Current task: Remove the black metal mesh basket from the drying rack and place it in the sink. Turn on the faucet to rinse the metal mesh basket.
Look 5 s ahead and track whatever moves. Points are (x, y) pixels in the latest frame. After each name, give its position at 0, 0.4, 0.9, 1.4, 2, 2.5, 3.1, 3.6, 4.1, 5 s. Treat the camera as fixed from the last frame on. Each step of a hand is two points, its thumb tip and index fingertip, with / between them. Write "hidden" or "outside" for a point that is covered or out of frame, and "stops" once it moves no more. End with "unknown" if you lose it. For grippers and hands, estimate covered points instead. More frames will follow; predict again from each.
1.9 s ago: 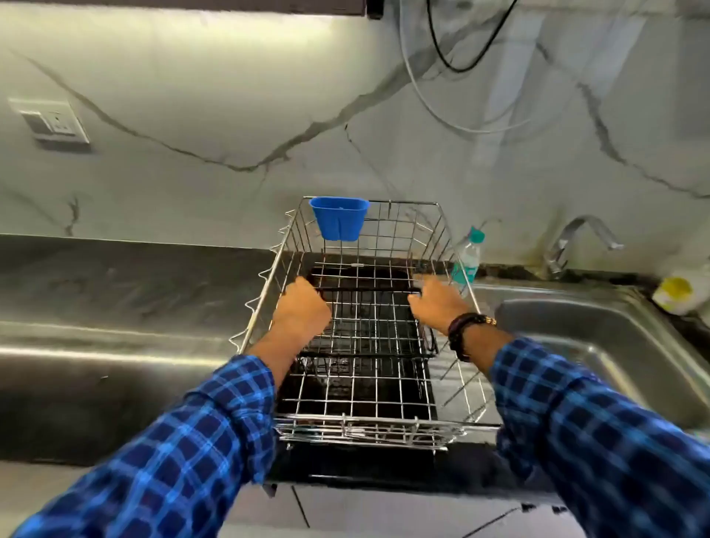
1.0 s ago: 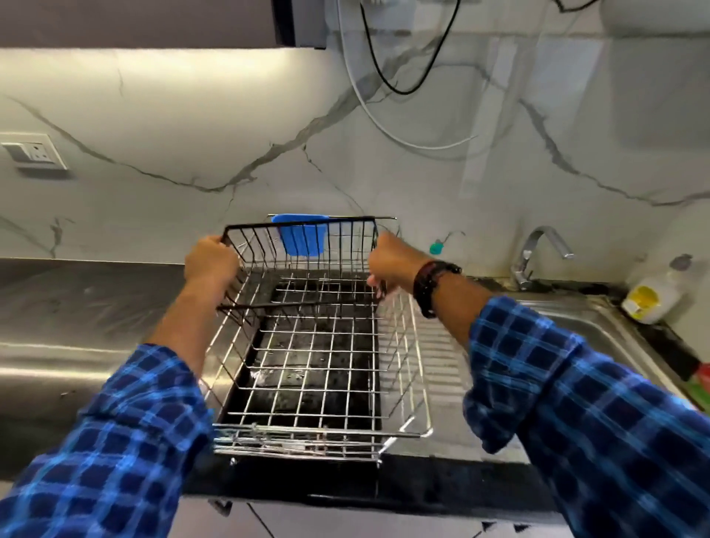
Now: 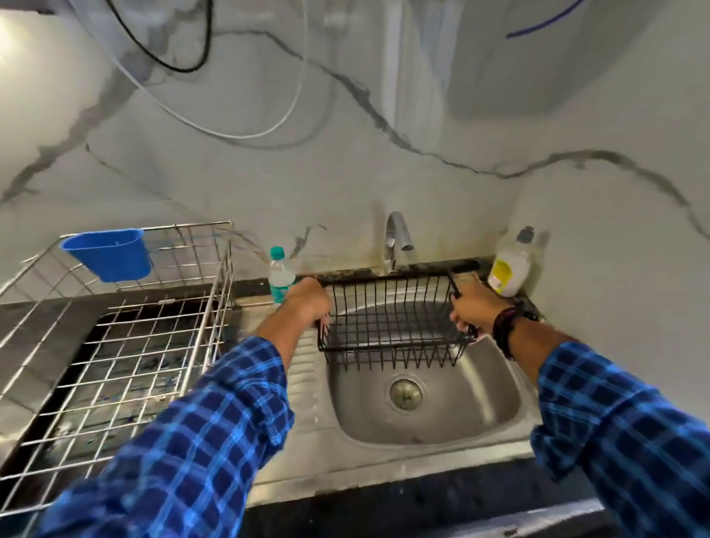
black wire mesh basket: (393, 321) (416, 346) (412, 361) (411, 357) (411, 358) (411, 358) (411, 358) (411, 358) (415, 350) (437, 314)
left hand: (324, 313)/(320, 311) (355, 338)/(356, 345) (358, 361)/(363, 359) (356, 354)/(353, 338) (391, 258)/(384, 258) (399, 259)/(386, 258) (379, 272)/(378, 270) (360, 378)/(347, 379) (364, 354)/(368, 366) (375, 320)/(383, 333)
right hand: (460, 303)/(454, 310) (468, 341)/(464, 346) (459, 361)/(456, 359) (449, 347)/(454, 334) (445, 385)/(437, 385) unknown

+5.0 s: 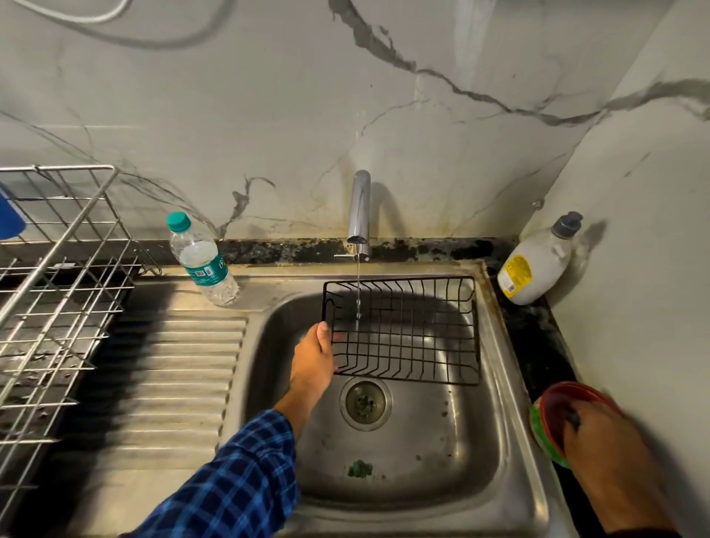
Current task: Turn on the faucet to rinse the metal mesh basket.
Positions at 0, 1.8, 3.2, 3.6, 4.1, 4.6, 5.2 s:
black wire mesh basket: (404, 331) (355, 319) (363, 296) (363, 280) (356, 277) (364, 282) (373, 312)
left hand: (323, 322)/(335, 337) (272, 320)/(283, 322) (282, 300)/(297, 294) (283, 296)/(296, 286) (280, 292)/(293, 282) (262, 267)/(296, 280) (321, 314)/(318, 300)
right hand: (570, 428)/(573, 416) (589, 404)/(587, 399) (342, 325)/(340, 321) (352, 315)/(371, 302) (368, 323)/(377, 295) (417, 348)/(390, 306) (383, 364)/(388, 342)

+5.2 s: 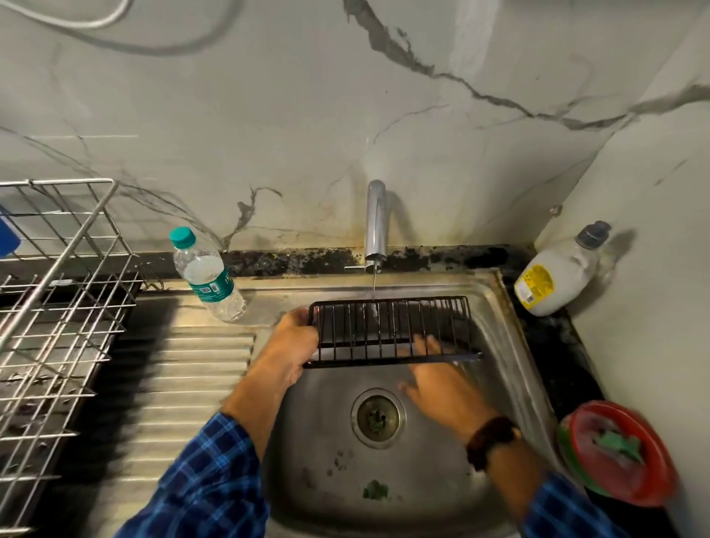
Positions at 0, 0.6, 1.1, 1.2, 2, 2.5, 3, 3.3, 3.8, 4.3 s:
black wire mesh basket: (390, 331) (412, 333) (393, 340) (391, 344) (357, 353) (349, 341) (366, 333) (392, 308) (375, 315) (394, 331)
left hand: (334, 331)/(330, 316) (352, 339)/(342, 300) (336, 357)/(332, 311) (329, 358)/(325, 313) (301, 366)/(330, 376) (297, 376)/(320, 378) (297, 323)/(316, 332) (398, 300)/(389, 297) (389, 298)/(392, 280) (421, 301)/(413, 288)
right hand: (400, 384)/(404, 359) (340, 315)/(347, 285) (423, 295)/(447, 283) (428, 293)/(448, 298) (343, 272)/(340, 274) (380, 317)/(379, 279) (410, 298)/(422, 306) (435, 328)/(443, 320) (393, 296)/(392, 263) (425, 277)/(437, 266)

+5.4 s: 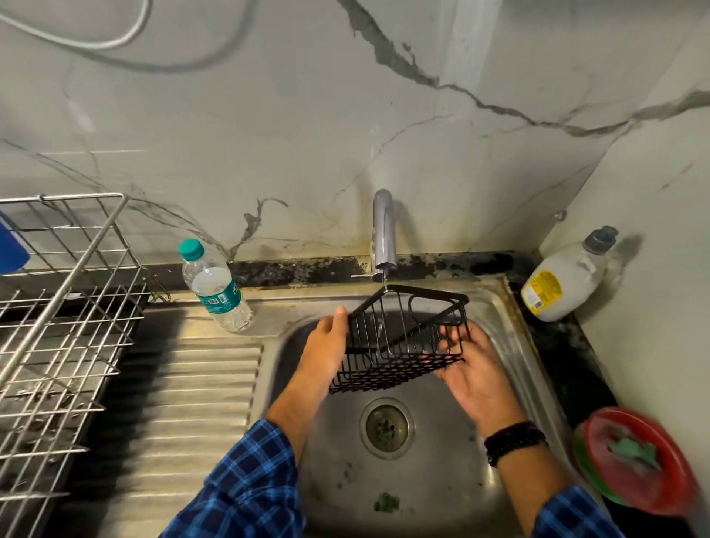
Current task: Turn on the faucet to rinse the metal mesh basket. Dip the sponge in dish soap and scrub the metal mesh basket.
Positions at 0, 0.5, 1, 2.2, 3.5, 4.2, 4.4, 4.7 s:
black wire mesh basket: (397, 341) (410, 354) (415, 384) (408, 401) (402, 380) (401, 393) (402, 398) (407, 390)
small green sponge: (633, 450) (633, 450) (633, 450) hidden (382, 413) (423, 410) (373, 433) (407, 415)
left hand: (338, 305)/(348, 316) (380, 349)/(364, 345) (317, 368)/(305, 352) (327, 414)/(334, 381) (325, 409)/(326, 372) (321, 406)/(320, 379) (325, 410)/(322, 377) (328, 409)/(326, 376)
right hand: (447, 344)/(451, 332) (477, 310)/(455, 326) (490, 382)/(473, 351) (601, 453)/(617, 443) (384, 411)/(383, 399) (431, 402)/(427, 391) (379, 437)/(372, 421) (413, 409)/(408, 401)

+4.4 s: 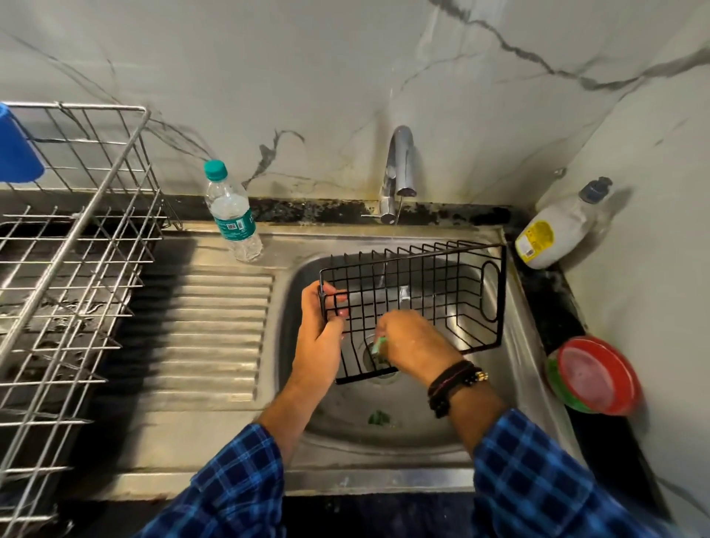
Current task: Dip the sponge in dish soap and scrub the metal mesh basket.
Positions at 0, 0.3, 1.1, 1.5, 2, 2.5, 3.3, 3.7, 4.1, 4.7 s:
black wire mesh basket: (412, 310) (417, 302) (416, 301) (406, 286) (408, 288) (411, 291) (446, 310) (445, 310) (455, 332) (430, 306)
small green sponge: (379, 346) (411, 331) hidden hidden (576, 362) (578, 371) (387, 296) (370, 289) (401, 291) (382, 352)
left hand: (343, 318)/(341, 290) (346, 317)/(346, 288) (355, 316)/(351, 291) (352, 305)/(348, 281) (353, 304)/(352, 284) (356, 310)/(354, 286) (375, 323)/(369, 283) (369, 328)/(367, 288) (369, 325)/(361, 294) (357, 309)/(350, 268)
right hand: (384, 349)/(379, 338) (417, 326)/(412, 322) (577, 371)/(587, 368) (588, 366)/(583, 354) (566, 366)/(557, 358) (576, 372)/(566, 351) (393, 296)/(381, 297) (371, 288)/(369, 288) (412, 289)/(409, 291) (393, 345)/(389, 343)

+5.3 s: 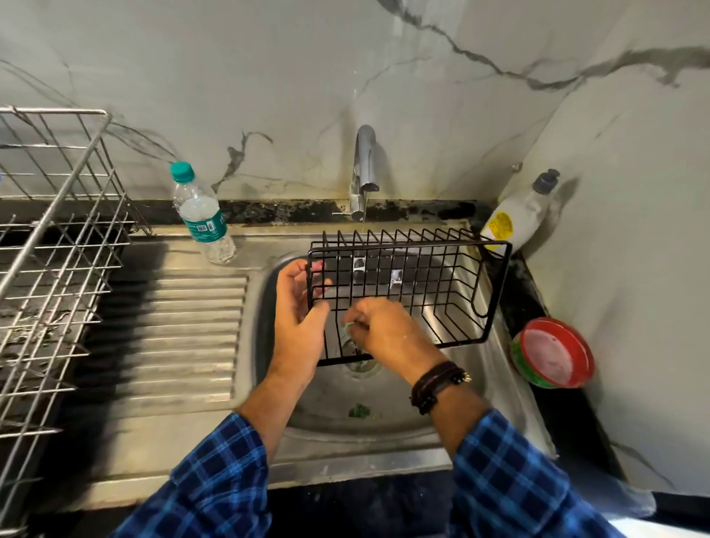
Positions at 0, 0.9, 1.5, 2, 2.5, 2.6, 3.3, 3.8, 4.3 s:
black wire mesh basket: (406, 294) (401, 296) (386, 300) (395, 288) (397, 279) (392, 278) (425, 300) (415, 279) (400, 286)
small green sponge: (351, 327) (398, 330) (410, 330) (349, 320) (361, 316) (386, 288) (387, 270) (385, 245) (416, 222)
left hand: (327, 302)/(318, 262) (325, 306)/(314, 270) (316, 310)/(304, 278) (330, 296)/(326, 285) (324, 290)/(319, 278) (321, 290)/(315, 277) (351, 309)/(343, 288) (353, 322)/(348, 300) (340, 334)/(329, 309)
right hand: (355, 324)/(348, 327) (408, 320)/(404, 323) (409, 310)/(408, 314) (360, 330)/(354, 330) (365, 303)/(360, 295) (394, 280)/(392, 271) (396, 260)/(399, 264) (370, 244)/(373, 237) (417, 223)/(419, 218)

